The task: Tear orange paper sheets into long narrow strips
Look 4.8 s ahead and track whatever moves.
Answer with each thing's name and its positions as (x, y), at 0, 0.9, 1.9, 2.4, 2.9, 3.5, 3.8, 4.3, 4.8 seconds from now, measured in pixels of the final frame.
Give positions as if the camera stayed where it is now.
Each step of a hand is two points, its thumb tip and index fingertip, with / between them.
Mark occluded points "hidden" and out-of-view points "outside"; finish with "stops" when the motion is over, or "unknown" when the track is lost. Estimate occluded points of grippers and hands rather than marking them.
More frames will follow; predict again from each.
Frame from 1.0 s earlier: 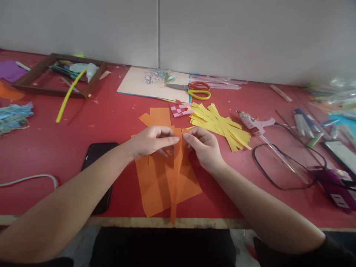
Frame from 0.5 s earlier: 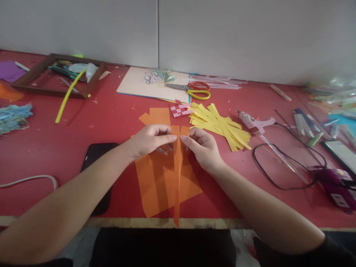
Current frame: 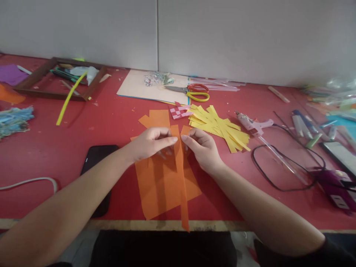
orange paper strip, split lengthwise in two: (181, 169) (181, 168) (178, 163) (179, 163) (185, 166) (180, 163) (181, 161) (177, 157) (177, 155)
right hand: (182, 136)/(188, 142) (181, 137)/(187, 147) (179, 141)/(186, 148) (179, 141)/(187, 148) (180, 140)/(187, 147) (179, 143)/(182, 150) (180, 142)/(184, 150) (179, 140)/(184, 149) (178, 141)/(187, 149)

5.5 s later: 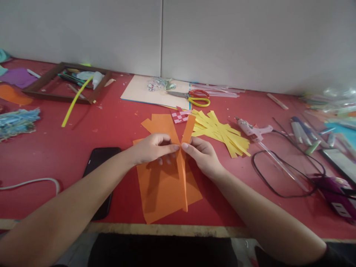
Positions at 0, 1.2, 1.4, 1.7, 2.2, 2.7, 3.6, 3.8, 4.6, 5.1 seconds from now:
orange paper strip, split lengthwise in two: (181, 157) (182, 157) (182, 156) (180, 151) (182, 151) (180, 149) (180, 146) stops

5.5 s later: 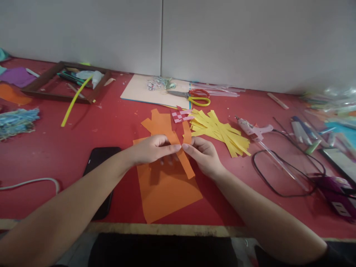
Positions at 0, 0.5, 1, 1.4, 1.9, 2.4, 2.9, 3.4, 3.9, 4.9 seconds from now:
orange paper strip, split lengthwise in two: (177, 142) (179, 143) (178, 142) (176, 141) (179, 141) (175, 138) (178, 138) (173, 136) (176, 133) (127, 110)
left hand: (185, 148)/(175, 154) (183, 149)/(177, 153) (182, 149)/(176, 151) (184, 149)/(177, 153) (184, 149)/(176, 154) (187, 145)/(176, 155) (185, 149)/(178, 154) (185, 141)/(174, 148) (185, 150)/(172, 156) (123, 117)/(119, 121)
right hand: (183, 144)/(187, 153) (182, 147)/(187, 154) (183, 144)/(190, 153) (185, 143)/(191, 151) (184, 145)/(191, 155) (186, 140)/(192, 150) (184, 144)/(190, 154) (194, 135)/(195, 145) (176, 151)/(186, 157) (194, 121)/(190, 116)

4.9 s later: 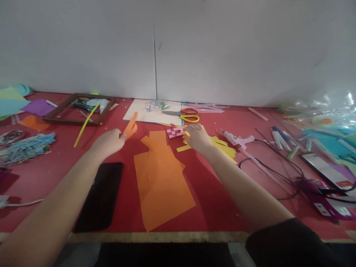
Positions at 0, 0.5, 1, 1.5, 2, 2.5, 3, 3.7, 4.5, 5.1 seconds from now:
orange paper strip, split lengthwise in two: (129, 130) (131, 136) (131, 136) (131, 136) (131, 136) (131, 136) (138, 129) (136, 128) (132, 138) (132, 138)
pink checkered woven paper piece: (175, 132) (170, 131) (169, 136) (168, 138) (168, 139) (176, 133) (174, 126) stops
wide orange paper strip: (164, 154) (164, 154) (164, 154) (164, 154) (164, 154) (164, 154) (164, 154) (164, 154) (168, 150) (173, 154)
left hand: (126, 136)/(122, 139) (153, 135)/(149, 130) (162, 136)/(163, 136) (163, 138)/(162, 137) (162, 136)/(163, 137) (160, 136)/(159, 135) (157, 144)/(148, 135) (153, 138)/(146, 130) (166, 139)/(162, 129) (166, 143)/(164, 139)
right hand: (186, 136)/(183, 132) (176, 133)/(175, 136) (172, 140)/(174, 134) (174, 141)/(172, 138) (177, 138)/(176, 141) (185, 133)/(182, 133) (186, 133)/(179, 133) (173, 162)/(177, 160) (177, 151)/(180, 158) (171, 160)/(173, 147)

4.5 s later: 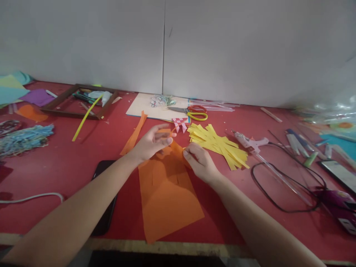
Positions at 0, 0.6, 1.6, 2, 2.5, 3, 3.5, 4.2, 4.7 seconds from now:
wide orange paper strip: (176, 150) (181, 155) (189, 157) (190, 153) (206, 140) (214, 145) (210, 141) (210, 140) (219, 140)
left hand: (174, 137)/(168, 126) (173, 141)/(170, 137) (178, 149)/(175, 149) (178, 148)/(177, 148) (181, 147)/(176, 140) (183, 148)/(179, 145) (183, 147)/(179, 144) (181, 149)/(179, 144) (174, 140)/(170, 135)
right hand: (185, 151)/(187, 159) (177, 160)/(180, 146) (180, 154)/(175, 155) (185, 151)/(181, 149) (180, 147)/(181, 151) (184, 147)/(184, 149) (184, 146)/(183, 147) (182, 147)/(182, 149) (191, 141)/(190, 144)

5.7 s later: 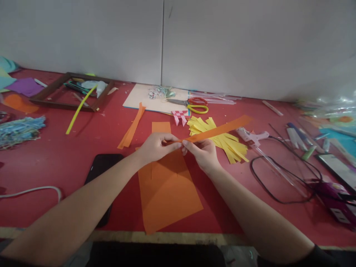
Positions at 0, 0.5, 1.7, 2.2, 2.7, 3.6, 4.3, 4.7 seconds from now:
wide orange paper strip: (210, 133) (201, 133) (187, 141) (186, 141) (180, 147) (179, 152) (176, 156) (176, 159)
left hand: (183, 144)/(180, 148) (181, 141)/(176, 147) (184, 150)/(175, 146) (182, 152)/(186, 149) (182, 156)/(188, 146) (183, 161)/(190, 147) (183, 153)/(189, 147) (181, 156)/(189, 147)
right hand: (184, 140)/(184, 147) (185, 138)/(187, 143) (186, 136)/(189, 145) (186, 138)/(188, 143) (188, 135)/(192, 144) (194, 129)/(198, 140) stops

